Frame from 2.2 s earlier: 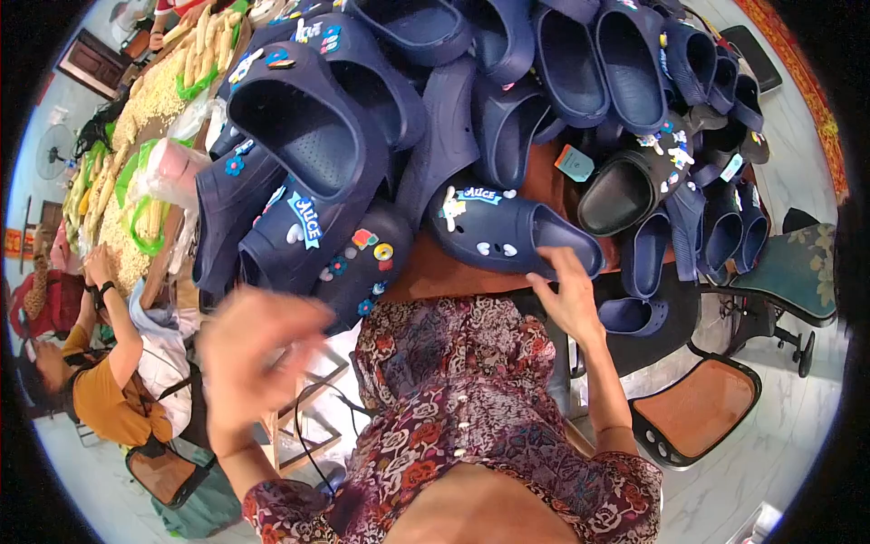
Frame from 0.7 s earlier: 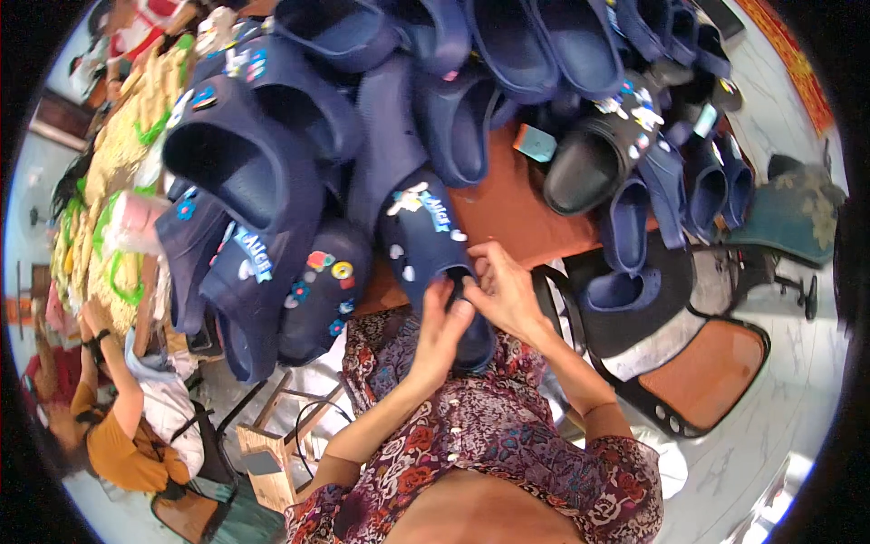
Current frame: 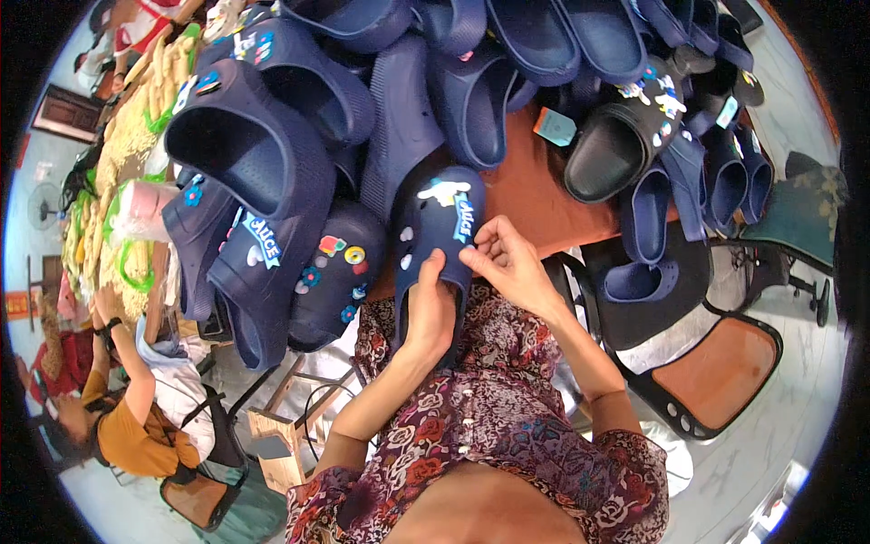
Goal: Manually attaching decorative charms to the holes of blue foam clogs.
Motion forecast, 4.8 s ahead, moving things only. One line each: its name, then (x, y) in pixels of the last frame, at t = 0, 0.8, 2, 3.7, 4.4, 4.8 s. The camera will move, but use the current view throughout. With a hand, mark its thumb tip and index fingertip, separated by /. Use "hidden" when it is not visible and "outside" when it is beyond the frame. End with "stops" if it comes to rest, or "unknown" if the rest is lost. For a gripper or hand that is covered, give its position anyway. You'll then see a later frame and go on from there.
navy clog with Alice banner and heart charms: (438, 252) (433, 251) (433, 249) (436, 246) (442, 252) (468, 220)
plain navy clog: (398, 120) (398, 120) (394, 116) (701, 251) (639, 346) hidden
left hand: (436, 250)/(448, 240) (449, 262)/(446, 248) (435, 269)/(442, 256) (385, 221)/(425, 223) (411, 227)/(438, 224) (423, 237)/(448, 219)
right hand: (465, 255)/(484, 244) (470, 253)/(483, 254) (442, 155)/(441, 100) (737, 250)/(739, 238) (651, 250)/(651, 243) (325, 275)/(358, 170)

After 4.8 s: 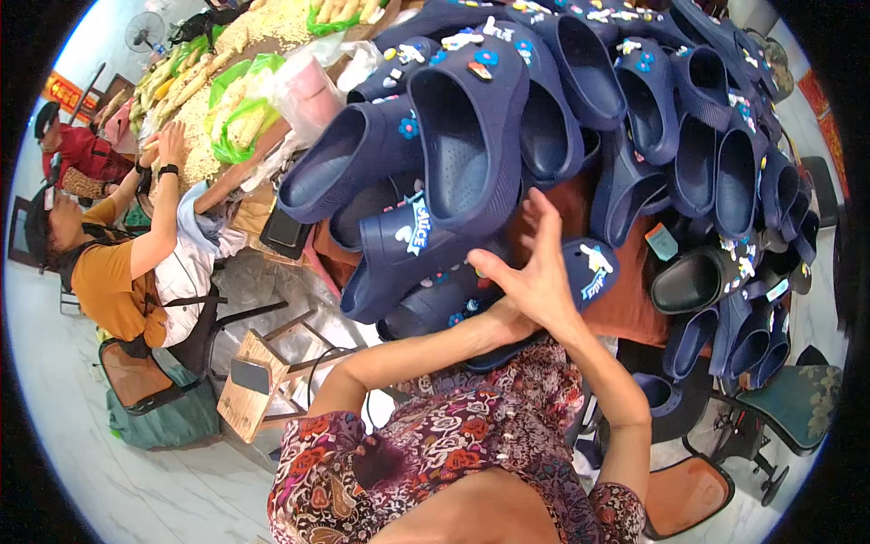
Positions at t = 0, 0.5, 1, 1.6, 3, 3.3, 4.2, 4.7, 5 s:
navy clog with Alice banner and heart charms: (578, 279) (567, 278) (553, 294) (552, 287) (550, 311) (550, 311) (581, 283) (560, 307) (561, 303)
navy clog with blue flower charm: (469, 129) (469, 124) (625, 82) (635, 84) stops
navy clog with Alice banner and bunny charm: (408, 245) (408, 245) (408, 245) (434, 221) (443, 226) (446, 222) (463, 228) (737, 13) (721, 23)
navy clog with colorful ring and flower charms: (438, 299) (438, 299) (438, 299) (438, 299) (438, 299) (438, 299) (450, 328) (716, 94) (762, 98)
left hand: (541, 273)/(559, 270) (538, 269)/(557, 280) (545, 271)/(560, 284) (518, 254)/(530, 283) (433, 322)/(409, 293) (425, 298)/(387, 257) (373, 303)/(389, 282) (714, 34)/(714, 19) (758, 66)/(758, 55)
right hand: (479, 261)/(542, 196) (483, 170)/(531, 129) (656, 103)/(662, 101) (432, 234)/(479, 199) (494, 206)/(513, 194) (498, 204)/(516, 193) (566, 315)/(574, 283) (556, 313)/(570, 283) (554, 314)/(565, 285)

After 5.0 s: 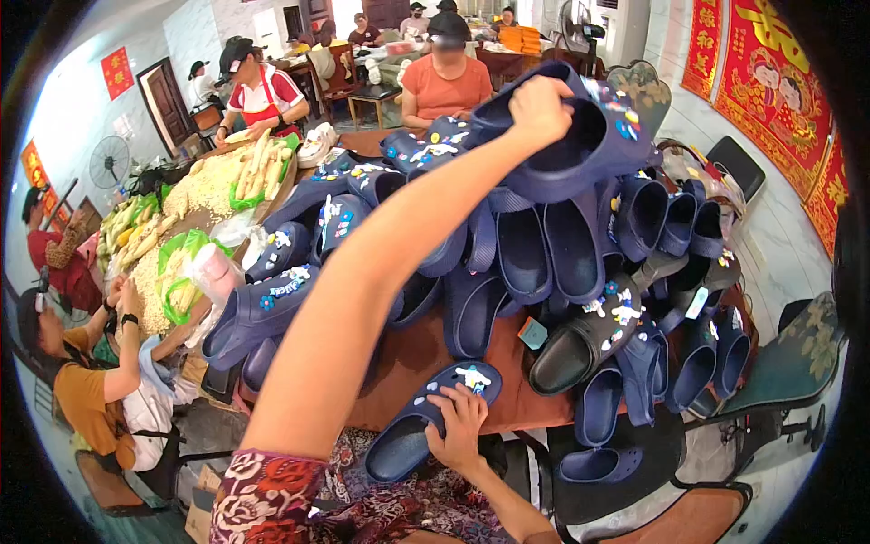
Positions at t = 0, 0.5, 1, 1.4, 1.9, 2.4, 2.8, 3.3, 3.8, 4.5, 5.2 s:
navy clog with Alice banner and heart charms: (432, 415) (432, 416) (420, 416) (393, 395) (396, 396) (395, 404) (391, 405) (401, 410) (393, 404) (399, 415) (405, 418)
navy clog with Alice banner and bunny charm: (523, 98) (552, 135) (546, 142) (546, 142) hidden hidden hidden hidden hidden hidden hidden
navy clog with colorful ring and flower charms: (585, 143) (596, 212) (600, 227) stops
blue Alice banner charm: (468, 393) (468, 393) (468, 393) (468, 393) (468, 393) (427, 383) (420, 383) (442, 382) (481, 376) hidden hidden
white bunny charm: (472, 378) (472, 378) (472, 378) (472, 378) (472, 378) (472, 378) (472, 378) (472, 378) (472, 378) (439, 373) (456, 381)
left hand: (566, 115)/(565, 102) (582, 197)/(593, 163) (398, 403)/(413, 383) (387, 452)/(388, 420) (394, 400)/(409, 393) (407, 422)/(412, 410) (412, 420)/(426, 412) (432, 434)/(435, 422) (415, 419)/(415, 412) (434, 435)/(429, 421) (438, 434)/(433, 425)
right hand: (431, 426)/(432, 399) (432, 426)/(434, 402) (434, 417)/(429, 402) (393, 405)/(392, 391) (495, 395)/(503, 375) (424, 399)/(446, 403) (424, 389)/(439, 400) (445, 389)/(450, 397) (484, 385)/(495, 387) (434, 380)/(456, 375) (459, 389)/(464, 376)

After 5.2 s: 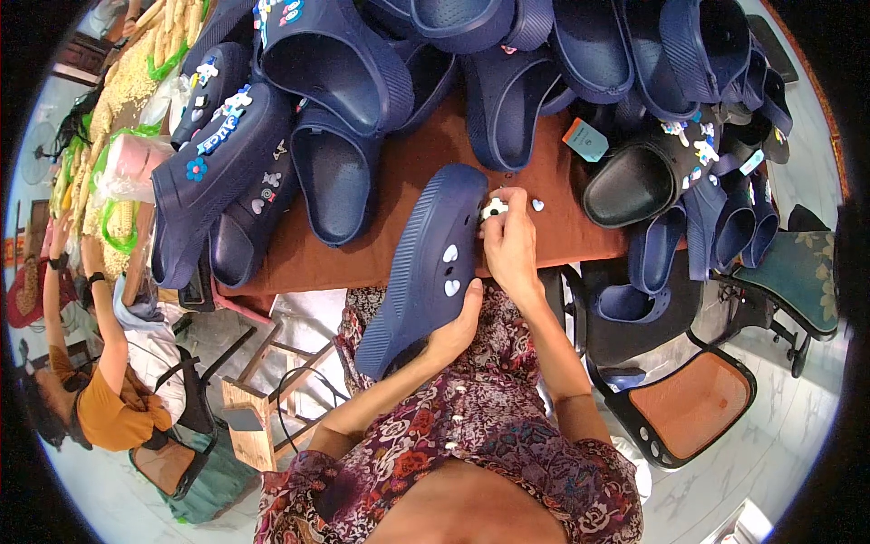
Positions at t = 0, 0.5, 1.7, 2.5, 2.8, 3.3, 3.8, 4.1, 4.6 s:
navy clog with Alice banner and heart charms: (428, 265) (418, 257) (422, 253) (421, 246) (429, 243) (427, 248) (416, 234) (416, 234) (450, 217)
white bunny charm: (495, 208) hidden (534, 202) stops
pale heart charm: (450, 253) (450, 253) (474, 239) (542, 221) (544, 225) (544, 225) (544, 225) hidden hidden
pale heart charm: (451, 287) (451, 287) (451, 287) (451, 287) (451, 287) (445, 274) (512, 242) (537, 230) hidden
left hand: (476, 283)/(465, 268) (447, 284)/(440, 265) (409, 272)/(441, 244) (413, 273)/(416, 252) (420, 281)/(422, 259) (421, 284)/(432, 260) (388, 267)/(405, 252) (395, 266)/(404, 256) (404, 298)/(417, 264)
right hand: (495, 215)/(499, 198) (527, 214)/(529, 187) (474, 239)/(479, 238) (539, 228)/(549, 222) (446, 283)/(477, 273) (446, 271)/(465, 271) (505, 231)/(510, 229) (538, 235)/(548, 221) (448, 329)/(481, 274)

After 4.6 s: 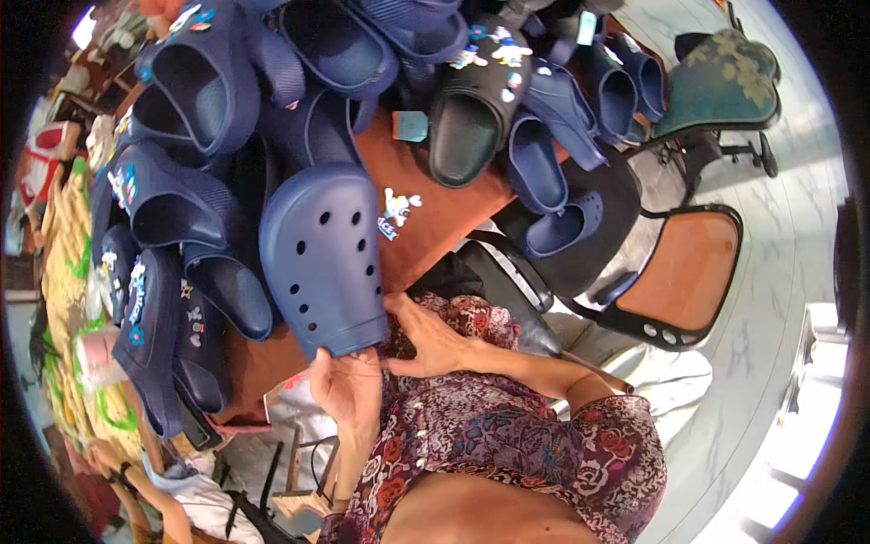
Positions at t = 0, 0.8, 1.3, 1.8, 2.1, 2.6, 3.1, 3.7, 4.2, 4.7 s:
navy clog with Alice banner and heart charms: (326, 265) (639, 223) (607, 256) (591, 260) stops
navy clog with green charm: (610, 92) (610, 92) (610, 92) (610, 92) (610, 92) (603, 89) (642, 99) (494, 111) (361, 284) (318, 306)
left hand: (319, 351)/(317, 319) (429, 326)/(432, 302) (405, 307)/(406, 288) (390, 293)/(392, 276) (373, 281)/(377, 267) (363, 288)/(366, 271) (367, 284)/(370, 269) (360, 301)/(344, 280) (343, 329)/(317, 306) (330, 325)/(307, 304)
right hand: (385, 354)/(380, 294) (618, 237)/(621, 241) (599, 272)/(603, 277) (597, 259)/(614, 260) (621, 174)/(638, 183) (608, 124)/(604, 135) (636, 151)/(626, 154) (579, 200)/(589, 178) (473, 293)/(465, 282) (412, 336)/(408, 319)

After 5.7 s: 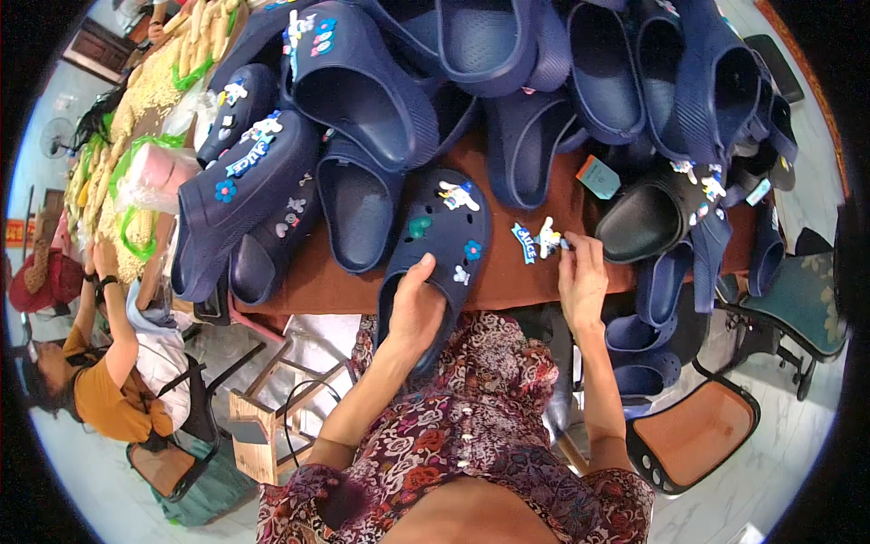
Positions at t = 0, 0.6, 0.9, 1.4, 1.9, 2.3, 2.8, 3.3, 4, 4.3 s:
pale heart charm: (564, 243) (561, 239) (487, 234) stops
left hand: (428, 259)/(443, 241) (440, 273)/(449, 260) (446, 288)/(459, 265) (450, 302)/(462, 261) (451, 304)/(463, 265) (457, 309)/(467, 268) (458, 323)/(469, 277) (454, 304)/(462, 263) stops
right hand: (569, 254)/(571, 237) (560, 250)/(564, 232) (489, 245)/(493, 227) (480, 242)/(483, 226) (483, 239)/(485, 230) (483, 238)/(492, 221) (479, 242)/(495, 221) (481, 222)/(486, 194) (494, 224)/(501, 198) (481, 239)/(498, 225)

